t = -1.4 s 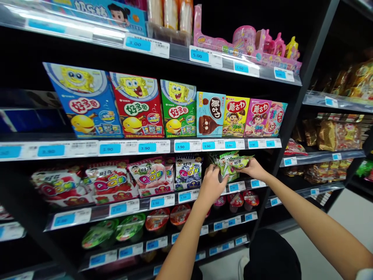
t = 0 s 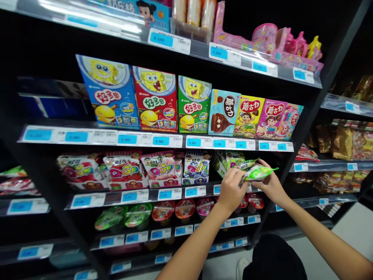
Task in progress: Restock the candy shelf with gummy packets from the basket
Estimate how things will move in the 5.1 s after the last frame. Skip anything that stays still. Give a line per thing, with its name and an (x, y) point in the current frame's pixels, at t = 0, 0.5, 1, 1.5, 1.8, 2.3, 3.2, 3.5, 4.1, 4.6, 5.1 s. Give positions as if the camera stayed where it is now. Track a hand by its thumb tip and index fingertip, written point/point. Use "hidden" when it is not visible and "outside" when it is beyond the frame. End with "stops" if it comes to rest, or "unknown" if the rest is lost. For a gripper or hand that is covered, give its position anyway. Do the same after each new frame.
cardboard display box of green gummy packets: (229, 166) (234, 166) (235, 164) (239, 176) (239, 179) (240, 188) (241, 194) (235, 222) (263, 238) (274, 229) (276, 233)
green gummy packet: (260, 173) (255, 167) (255, 168) (273, 194) (267, 207) (266, 227) (271, 249) outside (314, 271) (321, 274) (323, 277)
left hand: (249, 177)/(248, 177) (237, 174)/(222, 163) (238, 168)/(230, 157) (251, 194)/(237, 177) (249, 196)/(224, 175) (252, 219)/(221, 191) (237, 230)/(222, 198) (206, 229)/(226, 237) (235, 224)/(236, 221) (245, 224)/(240, 205) (252, 253)/(244, 211)
right hand: (251, 182)/(257, 159) (255, 165)/(250, 168) (255, 163)/(250, 166) (274, 189)/(267, 185) (268, 204)/(260, 195) (262, 226)/(257, 201) (274, 240)/(265, 219) outside/(287, 268) (317, 258)/(310, 247) (315, 259)/(314, 246) (319, 263)/(316, 247)

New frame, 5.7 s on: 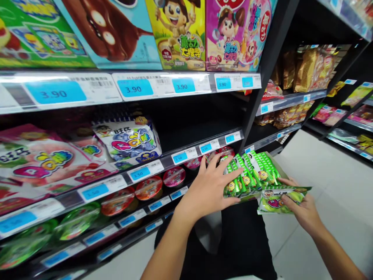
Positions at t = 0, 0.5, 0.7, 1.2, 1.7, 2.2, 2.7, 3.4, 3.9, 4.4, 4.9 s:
cardboard display box of green gummy packets: (254, 176) (246, 179) (245, 179) (246, 176) (242, 177) (256, 177) (239, 186) (241, 185) (242, 186) (243, 184) (245, 177)
green gummy packet: (281, 199) (283, 197) (283, 198) (284, 200) (315, 184) (250, 157) (239, 171) (236, 172) (236, 171) (238, 173) hidden
left hand: (237, 200)/(243, 170) (223, 192)/(223, 175) (214, 196)/(205, 159) (234, 189)/(202, 167) (226, 189)/(209, 177) (232, 190)/(210, 175) (232, 190)/(210, 175) (231, 191)/(210, 177) (233, 192)/(213, 178) (233, 191)/(207, 177) (233, 190)/(208, 171)
right hand: (279, 193)/(276, 180) (279, 191)/(275, 179) (280, 192)/(276, 180) (280, 195)/(277, 180) (314, 177)/(323, 167) (250, 158)/(243, 144) (239, 181)/(228, 159) (242, 179)/(238, 168) (239, 185)/(232, 173) (247, 190)/(227, 146) (269, 141)/(258, 145)

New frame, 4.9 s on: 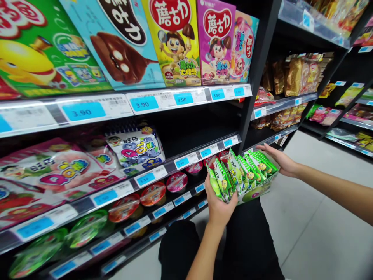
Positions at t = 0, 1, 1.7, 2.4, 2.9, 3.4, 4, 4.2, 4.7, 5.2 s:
left hand: (233, 191)/(209, 174) (236, 191)/(220, 169) (238, 185)/(232, 154) (231, 184)/(232, 178) (234, 183)/(233, 179) (233, 186)/(230, 182) (232, 189)/(231, 186) (237, 181)/(233, 178) (238, 188)/(235, 168) (238, 188)/(227, 175)
right hand: (264, 143)/(255, 147) (254, 149)/(250, 149) (254, 158)/(252, 151) (253, 158)/(251, 152) (256, 160)/(253, 154) stops

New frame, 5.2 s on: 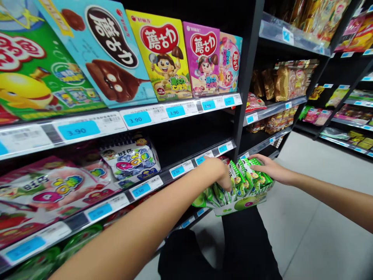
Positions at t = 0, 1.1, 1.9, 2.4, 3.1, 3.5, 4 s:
left hand: (232, 193)/(222, 181) (231, 201)/(224, 190) (187, 171)/(189, 159) unknown
right hand: (249, 166)/(247, 160) (248, 167)/(246, 160) (254, 166)/(251, 159) (252, 165)/(248, 157) (257, 164)/(254, 159) stops

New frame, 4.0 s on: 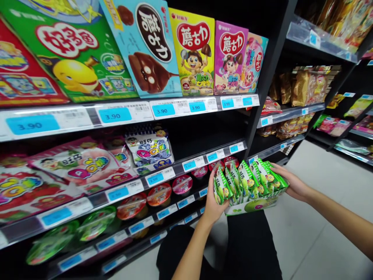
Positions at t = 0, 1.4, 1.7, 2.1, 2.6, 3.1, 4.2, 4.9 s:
cardboard display box of green gummy packets: (249, 186) (238, 175) (206, 156) (201, 142) (199, 136) (202, 135) (199, 131) (200, 132)
left hand: (231, 196)/(213, 171) (239, 208)/(205, 183) (217, 178)/(176, 162) (212, 162)/(177, 146) unknown
right hand: (269, 169)/(264, 163) (264, 163)/(253, 162) (230, 130)/(221, 132) (211, 120)/(205, 123) (201, 118)/(199, 119) (212, 145)/(207, 127) (196, 143)/(186, 126) (198, 143)/(182, 124)

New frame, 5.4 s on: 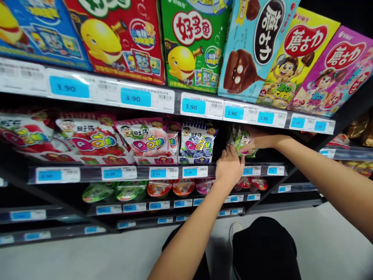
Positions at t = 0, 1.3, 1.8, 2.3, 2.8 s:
cardboard display box of green gummy packets: (241, 141) (238, 148) (245, 147) (235, 145) (235, 145)
left hand: (242, 156)/(231, 145) (232, 137)/(239, 137) (248, 163)/(239, 149) (160, 261)/(152, 227) (209, 230)/(209, 204)
right hand: (239, 151)/(231, 127) (255, 137)/(248, 137) (272, 140)/(257, 132) (246, 143)/(239, 143) (232, 150)/(236, 153)

